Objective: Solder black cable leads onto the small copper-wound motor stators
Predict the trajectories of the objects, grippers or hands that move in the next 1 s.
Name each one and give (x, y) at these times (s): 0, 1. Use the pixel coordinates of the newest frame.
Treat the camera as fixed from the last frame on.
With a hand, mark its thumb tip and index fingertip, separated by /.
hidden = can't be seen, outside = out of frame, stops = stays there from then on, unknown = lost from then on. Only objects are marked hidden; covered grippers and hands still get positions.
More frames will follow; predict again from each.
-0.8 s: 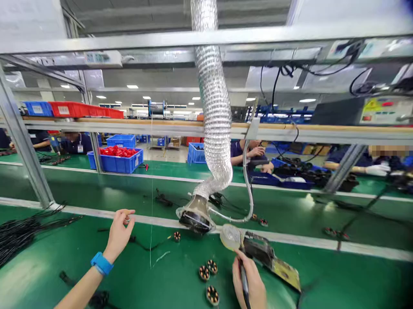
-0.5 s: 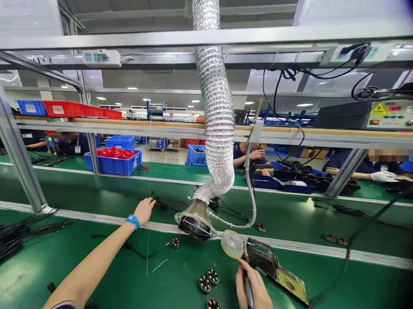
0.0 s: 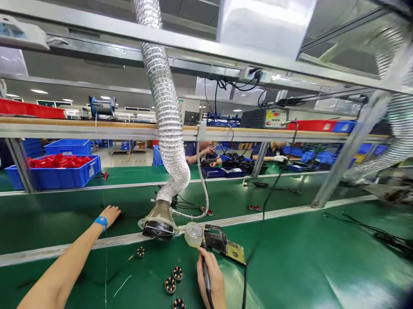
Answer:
soldering iron: (206, 276) (211, 285)
left hand: (136, 201)/(136, 194) outside
right hand: (202, 254)/(199, 245) (200, 271)/(199, 254)

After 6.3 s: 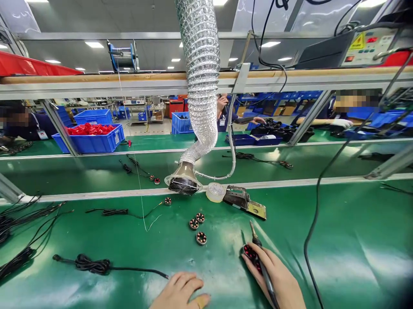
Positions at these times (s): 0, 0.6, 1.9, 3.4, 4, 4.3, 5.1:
soldering iron: (263, 266) (263, 260) (235, 229) (181, 230) (182, 227) stops
copper-wound motor stator: (201, 238) (201, 238) (201, 238) (174, 231) (176, 228) stops
red-cored motor stator: (248, 252) (248, 250) (221, 222) stops
red-cored motor stator: (257, 265) (258, 263) hidden (234, 236) stops
right hand: (248, 259)/(248, 244) (247, 254)/(249, 240) (224, 231)/(224, 218) (172, 237)/(170, 220) (175, 233)/(172, 217) stops

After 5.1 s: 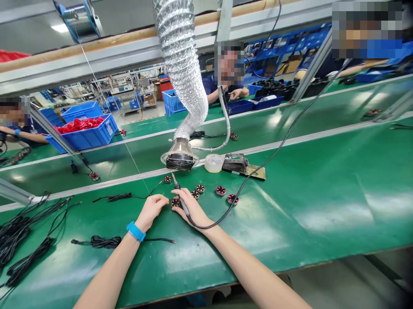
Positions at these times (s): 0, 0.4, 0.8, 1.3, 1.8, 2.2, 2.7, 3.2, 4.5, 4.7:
bundled black cable: (105, 242) (105, 242) (105, 242) (105, 242) (103, 244) (107, 241) (115, 241) (117, 237) stops
left hand: (171, 200)/(169, 205) (172, 200)/(170, 206) (167, 192)/(169, 203) (168, 194)/(168, 203) (170, 244)/(170, 240) (168, 206)/(165, 202) (174, 207)/(174, 207) (174, 204)/(173, 205) (176, 206)/(174, 211) (175, 206)/(172, 211)

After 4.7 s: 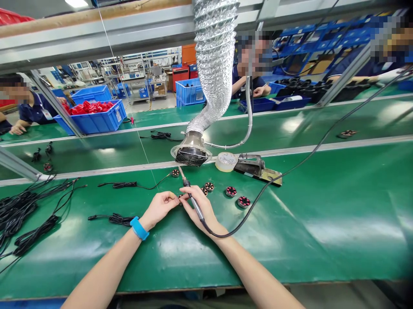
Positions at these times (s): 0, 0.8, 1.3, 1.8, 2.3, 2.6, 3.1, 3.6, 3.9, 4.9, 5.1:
soldering iron: (193, 199) (207, 196) (205, 196) (206, 196) (207, 195) (205, 195) (197, 195) (188, 197) (189, 198) (205, 194) (208, 196)
left hand: (182, 199)/(178, 204) (177, 194)/(175, 196) (177, 194)/(176, 196) (177, 193)/(176, 197) (177, 194)/(176, 196) (177, 193)/(175, 196) (176, 193)/(175, 196) (179, 197)/(179, 200) (179, 198)/(178, 201) (176, 196)/(173, 199) (177, 196)/(173, 200)
right hand: (185, 199)/(180, 191) (198, 188)/(192, 192) (196, 188)/(190, 192) (196, 188)/(190, 193) (198, 187)/(192, 191) (196, 187)/(190, 191) (187, 189)/(183, 185) (182, 196)/(176, 185) (184, 195)/(177, 185) (194, 188)/(190, 187) (198, 189)/(194, 194)

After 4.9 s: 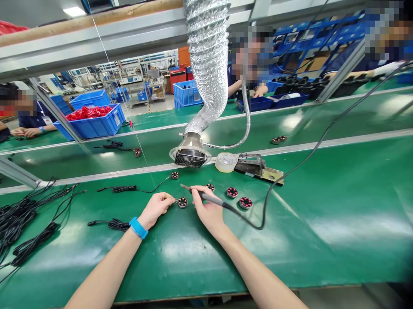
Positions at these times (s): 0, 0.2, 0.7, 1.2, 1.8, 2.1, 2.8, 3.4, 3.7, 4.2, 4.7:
soldering iron: (205, 197) (208, 199) (207, 198) (208, 198) (210, 199) (210, 198) (203, 200) (187, 204) (189, 205) (186, 205) (189, 202)
right hand: (194, 191)/(190, 190) (198, 192)/(194, 197) (196, 193)/(192, 198) (197, 193)/(192, 199) (201, 192)/(195, 197) (200, 192)/(195, 197) (192, 194)/(187, 194) (182, 201)/(174, 192) (183, 203)/(175, 194) (183, 207)/(173, 195) (185, 205)/(177, 193)

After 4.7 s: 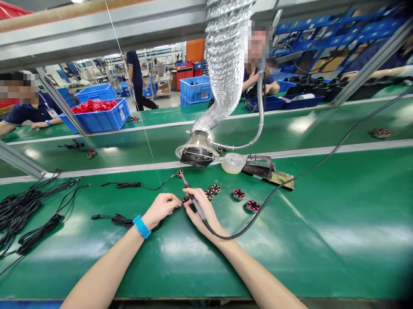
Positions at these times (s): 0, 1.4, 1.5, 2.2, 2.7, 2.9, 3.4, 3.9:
soldering iron: (195, 202) (218, 207) (217, 208) (221, 206) (212, 206) (204, 205) (194, 200) (194, 201)
right hand: (190, 205)/(182, 192) (207, 197)/(202, 204) (206, 198)/(201, 205) (207, 196)/(203, 204) (201, 195)/(195, 195) (194, 198)/(189, 192) (187, 205)/(182, 189) (188, 206)/(183, 189)

